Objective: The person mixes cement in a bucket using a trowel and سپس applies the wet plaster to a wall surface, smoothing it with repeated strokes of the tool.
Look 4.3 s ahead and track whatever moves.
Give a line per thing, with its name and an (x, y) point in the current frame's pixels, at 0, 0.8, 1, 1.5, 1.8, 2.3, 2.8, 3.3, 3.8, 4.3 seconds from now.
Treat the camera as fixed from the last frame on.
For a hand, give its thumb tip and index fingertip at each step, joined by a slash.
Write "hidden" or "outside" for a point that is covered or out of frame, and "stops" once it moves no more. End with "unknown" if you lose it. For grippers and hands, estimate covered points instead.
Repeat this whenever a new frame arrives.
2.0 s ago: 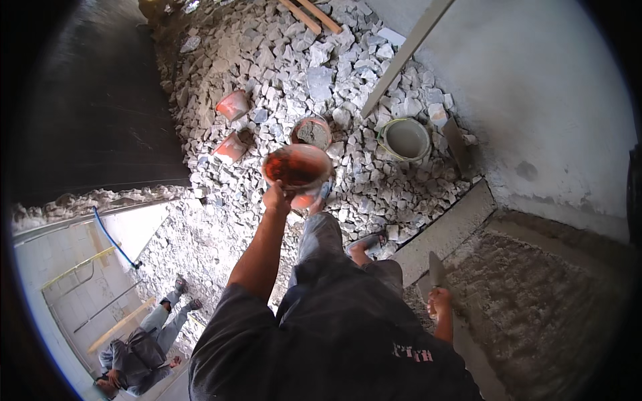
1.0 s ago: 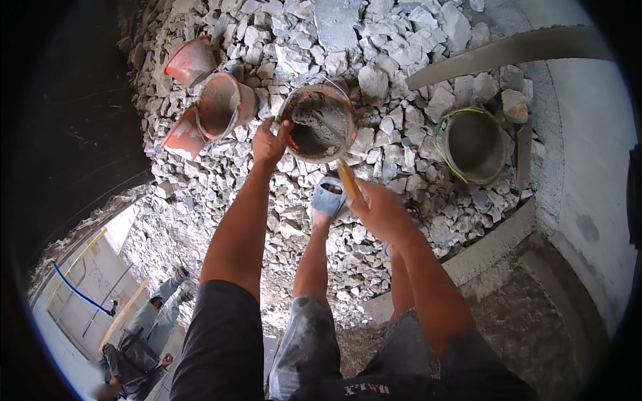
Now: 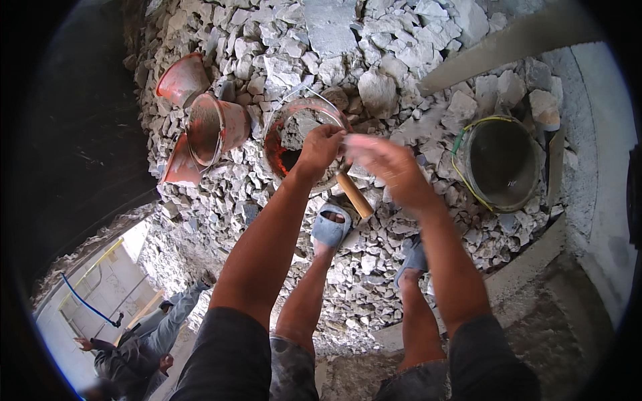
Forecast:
orange bucket of mortar: (305, 143) (311, 146) (328, 177) (431, 248) (437, 258) (430, 253) (435, 252) (435, 258) stops
wooden-handled trowel: (338, 175) (335, 193) (347, 244) (447, 294) (455, 272) (454, 282) (441, 264) (436, 279) (436, 279) (431, 261)
left hand: (345, 135)/(350, 137) (300, 157)/(288, 154) (344, 205)/(326, 208) (421, 244)/(417, 256) (432, 251)/(424, 262) (420, 237)/(411, 243) (410, 240)/(400, 232) (421, 300)/(420, 284) (425, 270)/(423, 267) (420, 252)/(413, 243)
right hand: (362, 158)/(353, 145) (338, 228)/(350, 218) (349, 275)/(358, 264) (433, 315)/(441, 303) (449, 279)/(449, 273) (444, 291)/(446, 284) (421, 276)/(428, 267) (491, 153)/(487, 152) (486, 195)/(474, 207) (423, 269)/(427, 264)

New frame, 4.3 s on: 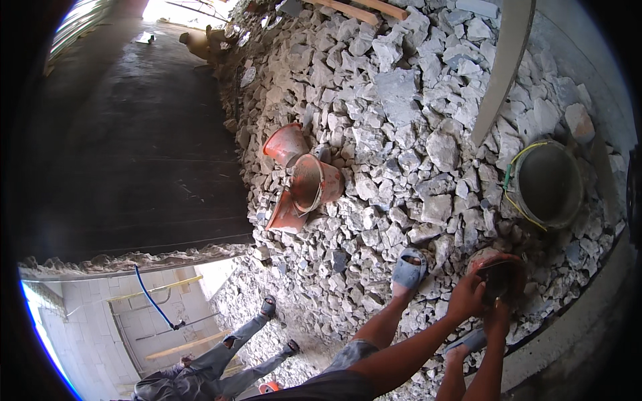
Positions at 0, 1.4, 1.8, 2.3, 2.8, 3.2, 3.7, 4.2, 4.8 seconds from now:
orange bucket of mortar: (498, 280) (499, 282) (498, 280) (493, 271) (492, 280) (494, 278) (492, 277) (492, 275) (487, 270)
wooden-handled trowel: (499, 298) (508, 312) (480, 299) (512, 286) (475, 302) (509, 295) (508, 292) (490, 305) (504, 274)
left hand: (485, 281)/(479, 275) (471, 272)/(461, 284) (462, 268)/(457, 282) (455, 258)/(452, 275) (453, 275)/(453, 290) (452, 270)/(453, 286) (454, 270)/(453, 286) (451, 265)/(452, 282) (448, 264)/(447, 281)
right hand: (490, 307)/(495, 302) (499, 330)/(499, 338) (482, 302)/(481, 307) (508, 302)/(509, 307) (479, 305)/(478, 316) (503, 316)/(506, 321) (507, 299)/(511, 303) (486, 319)/(487, 324) (512, 270)/(512, 274)

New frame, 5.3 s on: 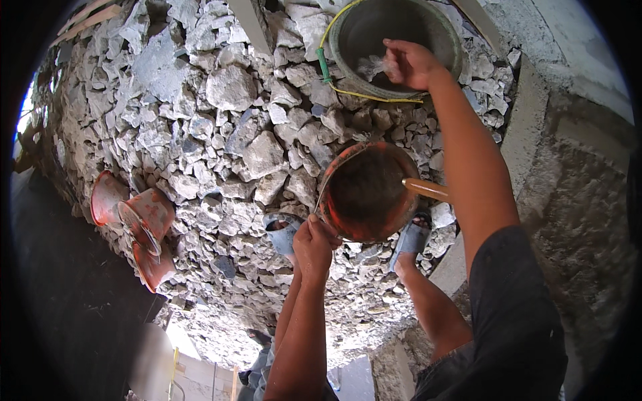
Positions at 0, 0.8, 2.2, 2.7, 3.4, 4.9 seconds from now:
wooden-handled trowel: (407, 183) (403, 210) (374, 229) (401, 183) (390, 196) (379, 199)
right hand: (384, 46)/(380, 61) (416, 240)/(420, 231) (371, 247)/(378, 242) (404, 208)/(408, 203) (404, 211)/(405, 208) (386, 229)/(392, 227)

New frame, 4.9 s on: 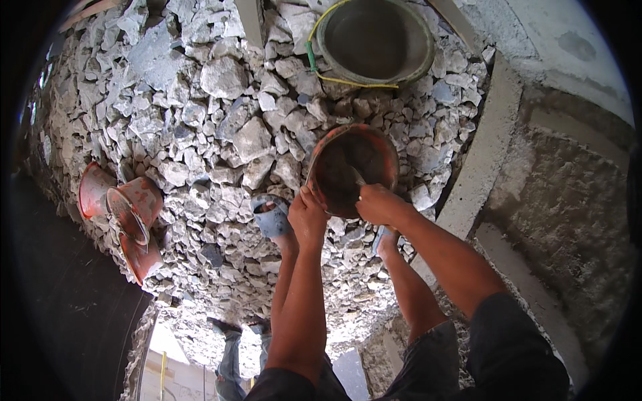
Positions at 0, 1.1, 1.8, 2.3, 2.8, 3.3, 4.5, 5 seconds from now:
wooden-handled trowel: (358, 179) (370, 180) (359, 166) (383, 152) (376, 161) (373, 170) (360, 179) (361, 149)
left hand: (302, 183)/(317, 200) (298, 191)/(315, 205) (289, 186)/(303, 203) (292, 180)/(306, 200) (296, 180)/(311, 197) (304, 183)/(318, 199) stops
right hand: (367, 205)/(372, 204) (382, 204)/(386, 206) (361, 172)/(374, 175) (355, 46)/(362, 58) (387, 169)/(391, 160) (387, 168)/(391, 168) (368, 205)/(370, 203) (366, 177)/(369, 176)

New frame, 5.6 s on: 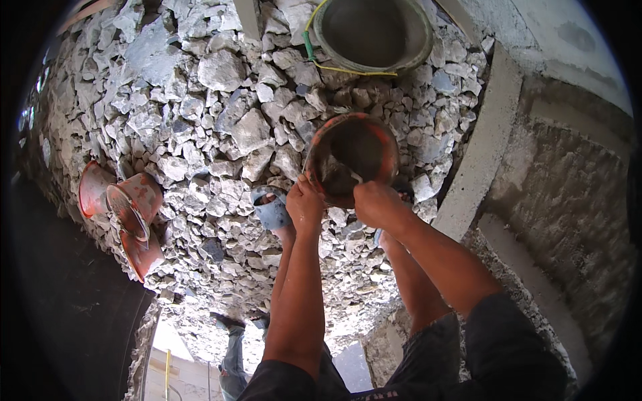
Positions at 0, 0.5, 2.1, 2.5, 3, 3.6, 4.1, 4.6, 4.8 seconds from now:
wooden-handled trowel: (354, 176) (359, 183) (380, 148) (386, 164) (373, 140) (366, 181) (383, 173) (387, 166) (362, 182)
left hand: (300, 173)/(315, 187) (300, 173)/(316, 187) (302, 173)/(320, 189) (304, 174)/(320, 190) (309, 172)/(326, 189) (312, 177)/(327, 194) (317, 178)/(334, 195) (315, 179)/(332, 196) (311, 176)/(326, 193)
right hand: (367, 202)/(368, 201) (354, 204)/(362, 204) (385, 176)/(385, 177) (390, 183)/(391, 185) (379, 166)/(380, 167) (362, 208)/(366, 209) (378, 193)/(384, 193) (383, 189)/(386, 190) (372, 207)/(374, 205)

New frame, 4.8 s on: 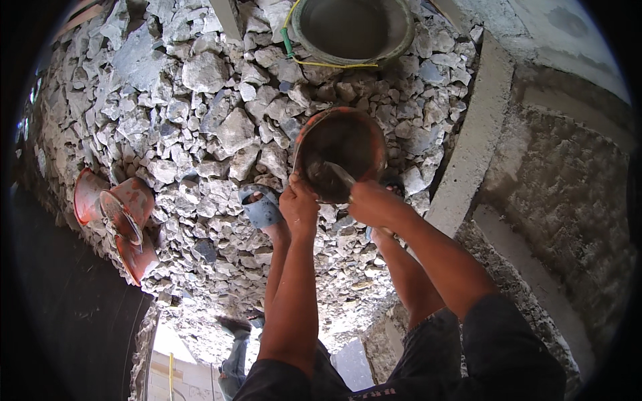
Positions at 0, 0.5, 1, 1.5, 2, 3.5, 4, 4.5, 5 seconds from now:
orange bucket of mortar: (340, 154) (330, 158) (332, 165) (407, 239) hidden hidden hidden hidden hidden
wooden-handled trowel: (346, 177) (365, 180) (395, 142) (501, 180) hidden hidden hidden hidden hidden
left hand: (294, 174)/(311, 190) (279, 178)/(297, 195) (294, 173)/(288, 180) (352, 272)/(349, 266) unknown
right hand: (358, 202)/(360, 201) (373, 212)/(382, 210) (378, 155)/(381, 159) (476, 226)/(476, 216) unknown

